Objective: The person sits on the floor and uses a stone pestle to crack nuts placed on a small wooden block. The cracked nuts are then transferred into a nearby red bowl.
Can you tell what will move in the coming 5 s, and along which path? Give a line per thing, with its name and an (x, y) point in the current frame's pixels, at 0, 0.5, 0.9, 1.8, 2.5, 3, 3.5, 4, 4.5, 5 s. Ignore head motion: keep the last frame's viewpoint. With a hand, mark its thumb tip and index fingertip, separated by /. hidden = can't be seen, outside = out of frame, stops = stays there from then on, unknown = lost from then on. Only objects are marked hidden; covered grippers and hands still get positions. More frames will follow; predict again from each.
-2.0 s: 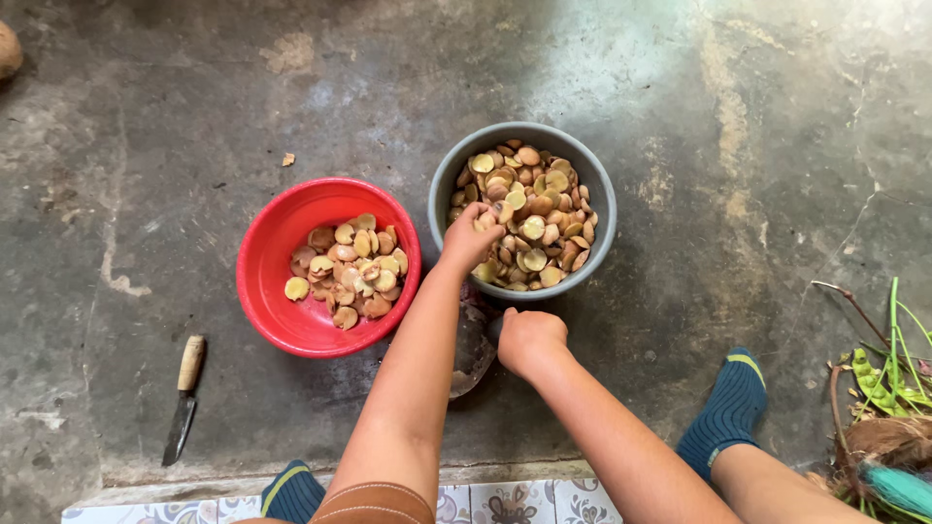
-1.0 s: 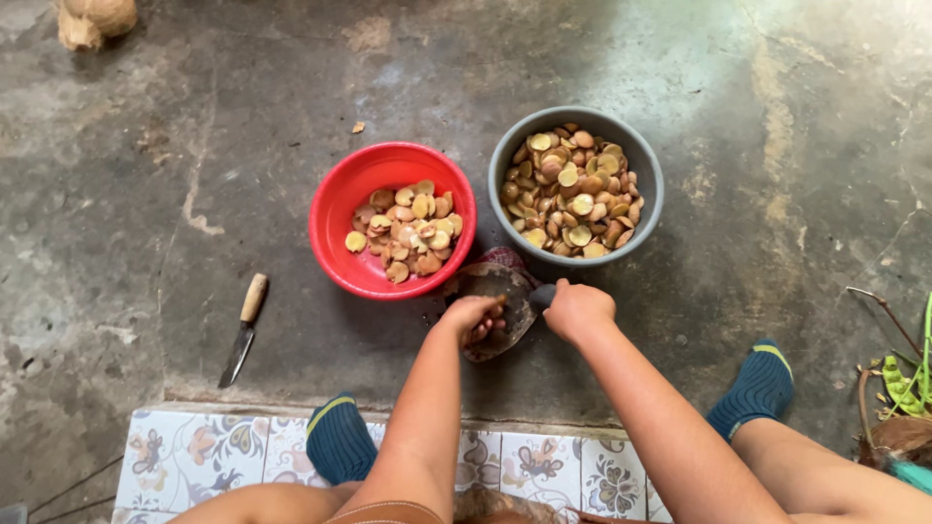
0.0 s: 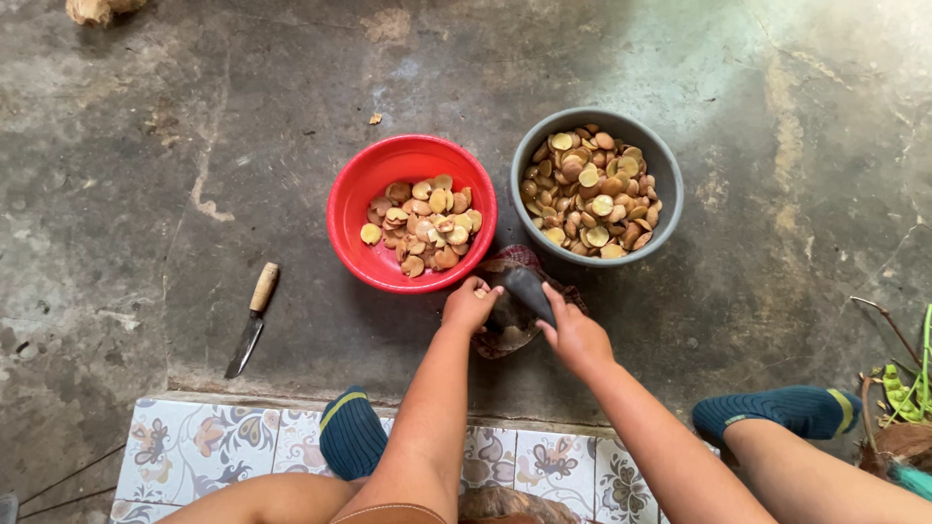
dark stone pestle: (530, 294) (536, 283) (527, 291) (543, 295) (546, 302) (547, 300) (530, 275) (525, 281) (525, 284) (523, 290)
left hand: (501, 291)/(486, 292) (499, 299)/(497, 290) (499, 298)/(494, 288) (495, 303)/(493, 292) (494, 310)/(491, 290) (499, 320)/(500, 309) (501, 311)/(482, 290) (503, 312)/(488, 304) stops
right hand: (538, 325)/(546, 283) (540, 313)/(553, 271) (537, 327)/(540, 282) (553, 333)/(562, 292) (555, 333)/(564, 292) (553, 328)/(566, 292) (535, 316)/(556, 276) (530, 323)/(548, 282) (534, 323)/(547, 283) (534, 330)/(548, 284)

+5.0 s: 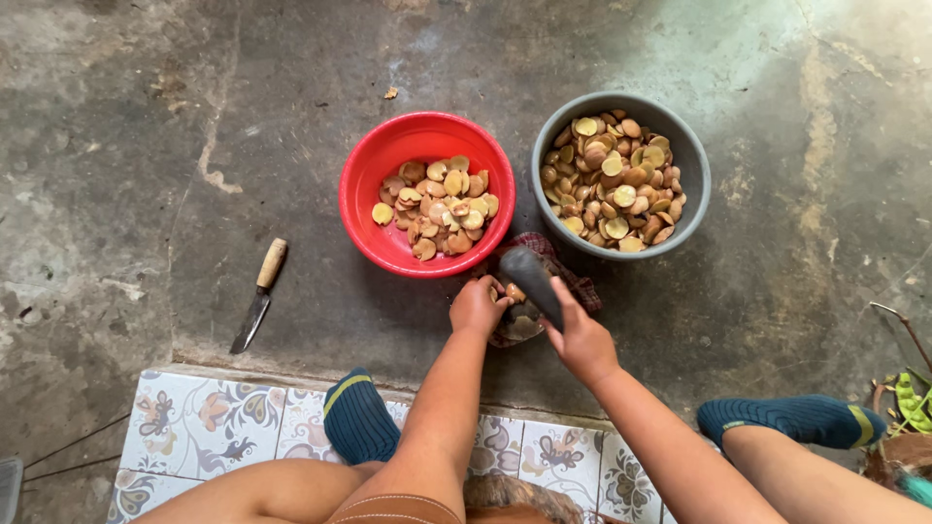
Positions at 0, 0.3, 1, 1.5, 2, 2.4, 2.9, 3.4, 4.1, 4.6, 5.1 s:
dark stone pestle: (533, 284) (533, 278) (518, 301) (519, 293) (528, 290) (533, 303) (528, 297) (569, 309) (567, 308) (567, 308) (550, 267)
handful of brown nuts: (495, 293) (492, 291) (473, 285) (470, 285) (482, 292) (483, 292) (485, 290) (506, 294) hidden hidden hidden
flat brown nut: (514, 293) (517, 291) (543, 280) (543, 280) (543, 280) (543, 280) (543, 280) (543, 280) (543, 280) (543, 280) hidden
flat brown nut: hidden hidden hidden hidden (513, 301) (516, 300) (520, 299) (524, 298) (534, 274) stops
left hand: (510, 302)/(499, 291) (503, 299)/(494, 287) (483, 291)/(477, 282) (483, 291)/(476, 283) (497, 301)/(491, 290) (496, 297)/(492, 286) (498, 297)/(491, 286) (524, 301)/(514, 288) (513, 271)/(509, 263) (524, 292)/(517, 273) (514, 293)/(505, 278)
right hand: (542, 325)/(559, 279) (541, 315)/(559, 273) (535, 341)/(532, 297) (533, 331)/(528, 287) (540, 323)/(540, 281) (545, 338)/(546, 296) (541, 332)/(541, 289) (578, 330)/(579, 298) (577, 329)/(580, 299) (575, 330)/(580, 296) (550, 305)/(580, 263)

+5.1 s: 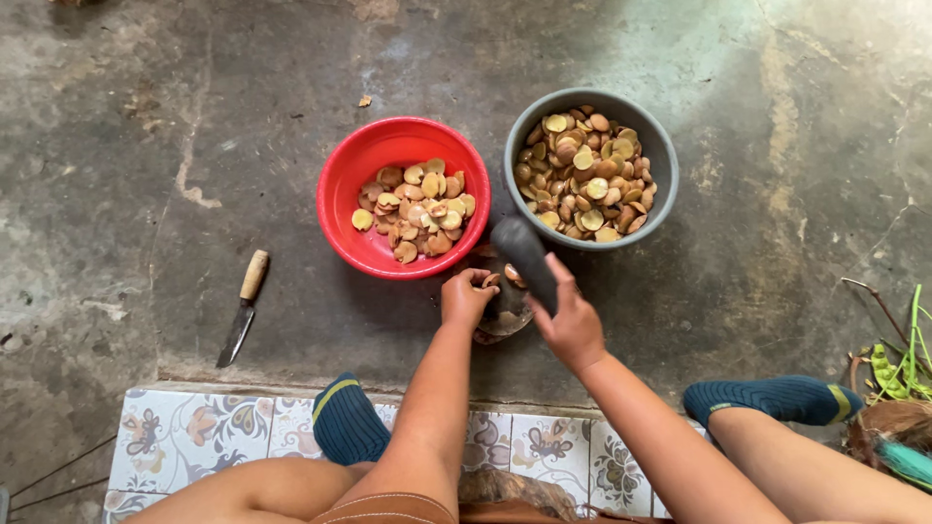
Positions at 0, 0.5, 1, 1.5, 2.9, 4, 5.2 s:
dark stone pestle: (526, 261) (514, 272) (512, 269) (520, 268) (517, 275) (506, 298) (504, 285)
left hand: (496, 290)/(487, 275) (496, 294)/(484, 276) (490, 283)/(485, 274) (487, 285)/(486, 272) (482, 303)/(479, 289) (466, 289)/(461, 283) (463, 287)/(458, 281)
right hand: (528, 299)/(555, 255) (523, 313)/(541, 270) (522, 308)/(541, 266) (527, 305)/(549, 264) (525, 314)/(543, 271) (527, 337)/(518, 294) (518, 318)/(519, 277)

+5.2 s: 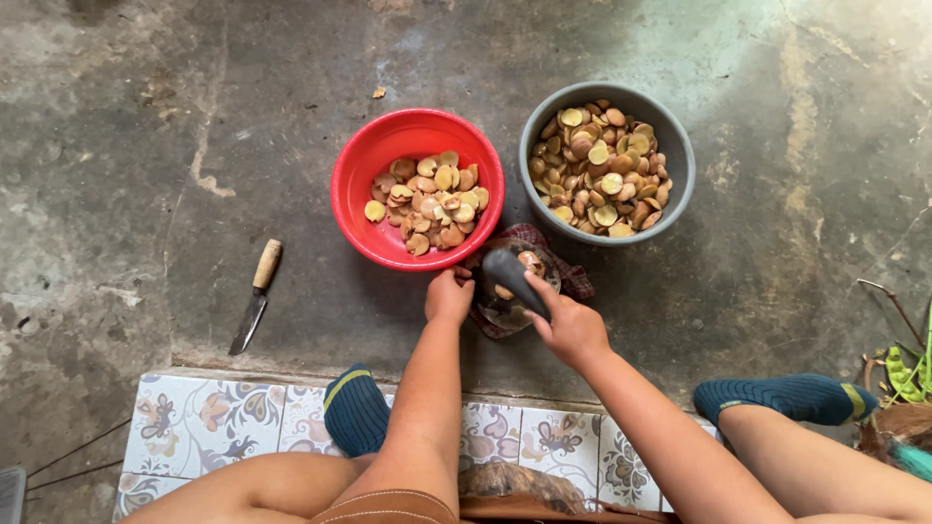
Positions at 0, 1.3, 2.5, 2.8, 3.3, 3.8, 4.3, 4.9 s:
dark stone pestle: (514, 281) (549, 301) (549, 307) (548, 308) (517, 265) (521, 281) stops
flat brown nut: (504, 293) (513, 292) (523, 262) stops
flat brown nut: hidden hidden (497, 267) (510, 291) (507, 287) (506, 290) hidden hidden
left hand: (472, 283)/(467, 277) (508, 305)/(499, 288) (497, 275)/(491, 268) (497, 298)/(505, 290) (506, 301)/(491, 291) (506, 304)/(491, 295) (503, 305)/(489, 296) (507, 307)/(490, 284)
right hand: (528, 314)/(530, 274) (562, 326)/(560, 291) (561, 326)/(557, 292) (561, 328)/(557, 291) (529, 307)/(535, 263) (535, 319)/(538, 275) (536, 328)/(535, 285) (533, 313)/(534, 276)

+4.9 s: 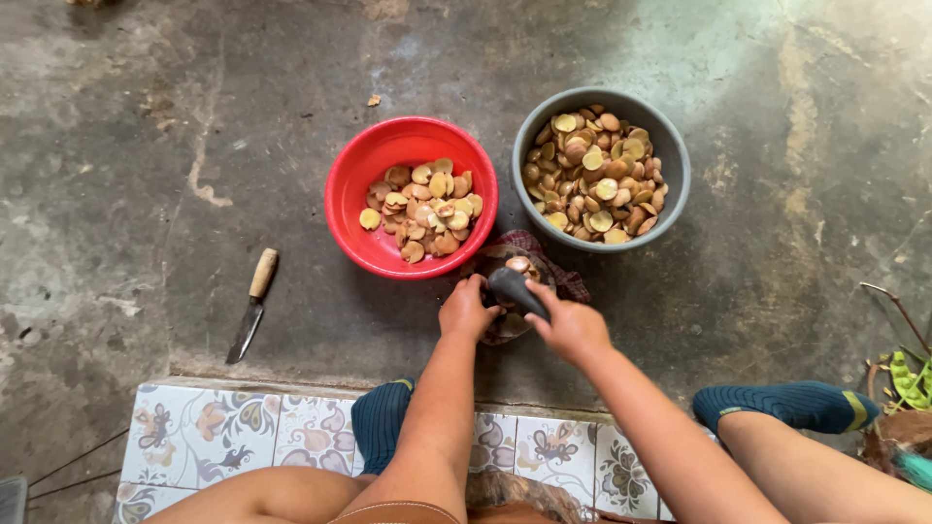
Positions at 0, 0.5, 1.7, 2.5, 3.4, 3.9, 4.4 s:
dark stone pestle: (515, 293) (551, 303) (550, 298) (522, 272) (522, 278) stops
flat brown nut: hidden (508, 300) (525, 261) stops
left hand: (503, 312)/(486, 289) (510, 313)/(500, 288) (497, 288)/(489, 278) (466, 276)/(466, 279) (479, 283)/(477, 280) stops
right hand: (528, 318)/(529, 281) (562, 326)/(562, 293) (556, 316)/(559, 285) (530, 311)/(545, 270) (535, 314)/(544, 275) (541, 325)/(553, 285) (535, 320)/(540, 282)

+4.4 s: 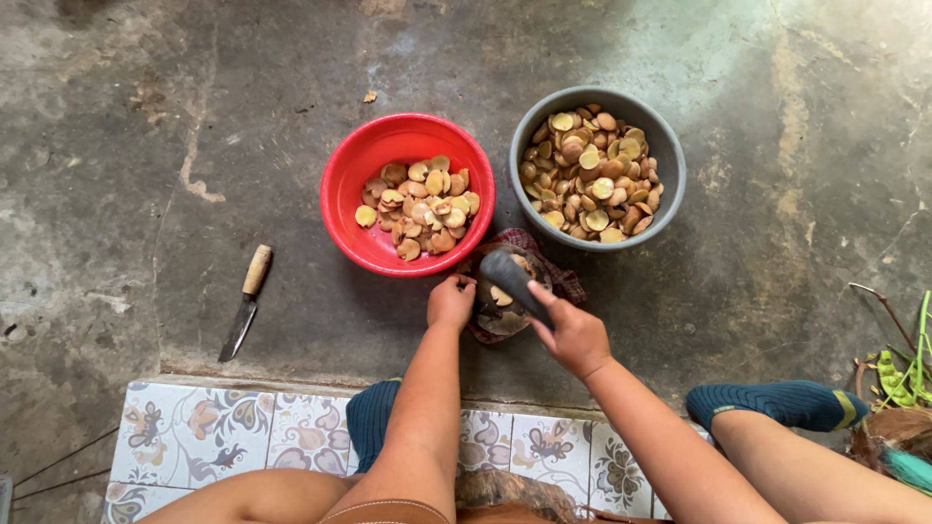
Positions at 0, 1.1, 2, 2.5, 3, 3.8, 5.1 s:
dark stone pestle: (514, 285) (544, 303) (539, 304) (499, 300) (498, 297) (503, 287) (536, 304)
flat brown nut: (501, 297) (505, 297) (510, 263) (510, 263) (510, 263) (510, 263) hidden
left hand: (472, 285)/(471, 283) (501, 302)/(490, 291) (489, 302)/(476, 284) (461, 292)/(462, 284) (461, 297)/(463, 289) (460, 293)/(460, 285) (516, 295)/(525, 254)
right hand: (527, 321)/(532, 283) (552, 322)/(558, 293) (547, 324)/(552, 293) (513, 337)/(515, 294) (514, 331)/(514, 290) (522, 325)/(525, 287) (543, 330)/(549, 303)

